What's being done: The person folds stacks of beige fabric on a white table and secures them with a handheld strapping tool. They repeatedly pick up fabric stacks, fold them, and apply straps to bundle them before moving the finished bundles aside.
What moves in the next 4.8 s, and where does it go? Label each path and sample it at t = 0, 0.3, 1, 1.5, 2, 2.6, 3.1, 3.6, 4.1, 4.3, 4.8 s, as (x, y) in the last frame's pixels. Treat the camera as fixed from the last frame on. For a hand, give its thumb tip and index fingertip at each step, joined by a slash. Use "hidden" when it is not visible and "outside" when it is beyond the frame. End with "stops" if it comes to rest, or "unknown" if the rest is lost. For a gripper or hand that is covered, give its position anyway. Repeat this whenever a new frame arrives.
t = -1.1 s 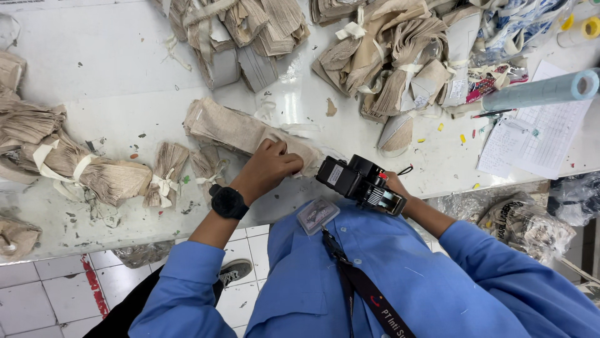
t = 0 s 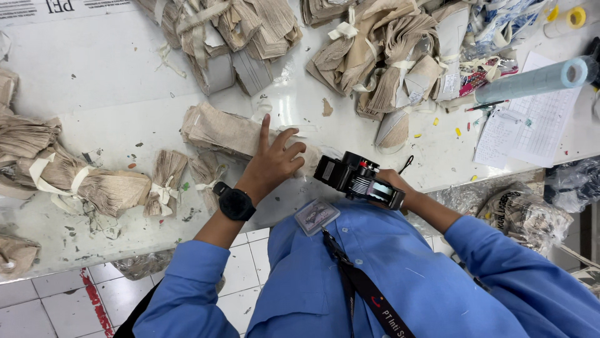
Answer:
black handheld labeling tool: (359, 181) (360, 181) (350, 141) stops
long stack of beige fabric pieces: (249, 137) (250, 138) (260, 140) (258, 142) (257, 146) (272, 149) (281, 148) (288, 148) (286, 146) (286, 144) (289, 138)
small white paper scrap: hidden hidden hidden hidden hidden (390, 143) (413, 92) (421, 86) (429, 93) (427, 100) (451, 95)
left hand: (295, 151)/(295, 159) (295, 151)/(292, 158) (292, 156)/(293, 158) (291, 161)/(293, 157) (292, 159)/(294, 159) (292, 161)/(295, 163) (295, 167)/(299, 167) (298, 165)/(304, 164) (297, 165)/(303, 162) (298, 163)/(303, 160) (298, 160)/(306, 155)
right hand: (366, 200)/(372, 192) (372, 194)/(373, 184) (356, 167)/(372, 164) (310, 164)/(311, 158) (304, 161)/(308, 158) (385, 133)/(383, 124) (412, 109)/(412, 113) (421, 103)/(422, 103) (426, 94)/(429, 89) (415, 107)/(422, 90) (448, 98)/(455, 91)

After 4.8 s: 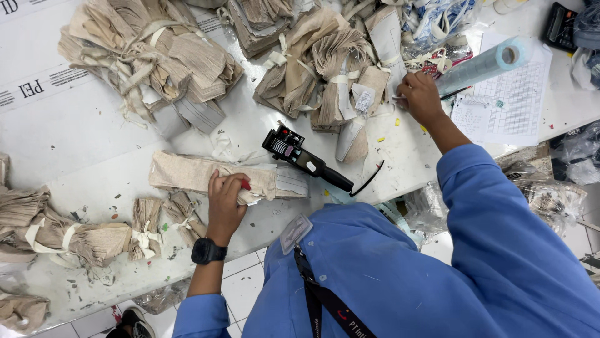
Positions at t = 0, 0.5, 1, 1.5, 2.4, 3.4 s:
black handheld labeling tool: (303, 158) (303, 158) (303, 158) (296, 156) (307, 191) (291, 195)
long stack of beige fabric pieces: (229, 177) (229, 176) (230, 175) (216, 183) (186, 189) (177, 184)
small white paper scrap: (399, 98) (435, 124) hidden hidden hidden hidden
left hand: (244, 195)/(247, 191) (247, 195)/(249, 187) (245, 197)/(253, 189) (236, 193)/(237, 188) (150, 198)/(140, 185) (156, 183)/(139, 181)
right hand: (398, 101)/(401, 94) (429, 121)/(433, 119) (456, 114)/(482, 101) (309, 181)/(322, 174) (326, 211)/(325, 198) (308, 214)/(306, 202)

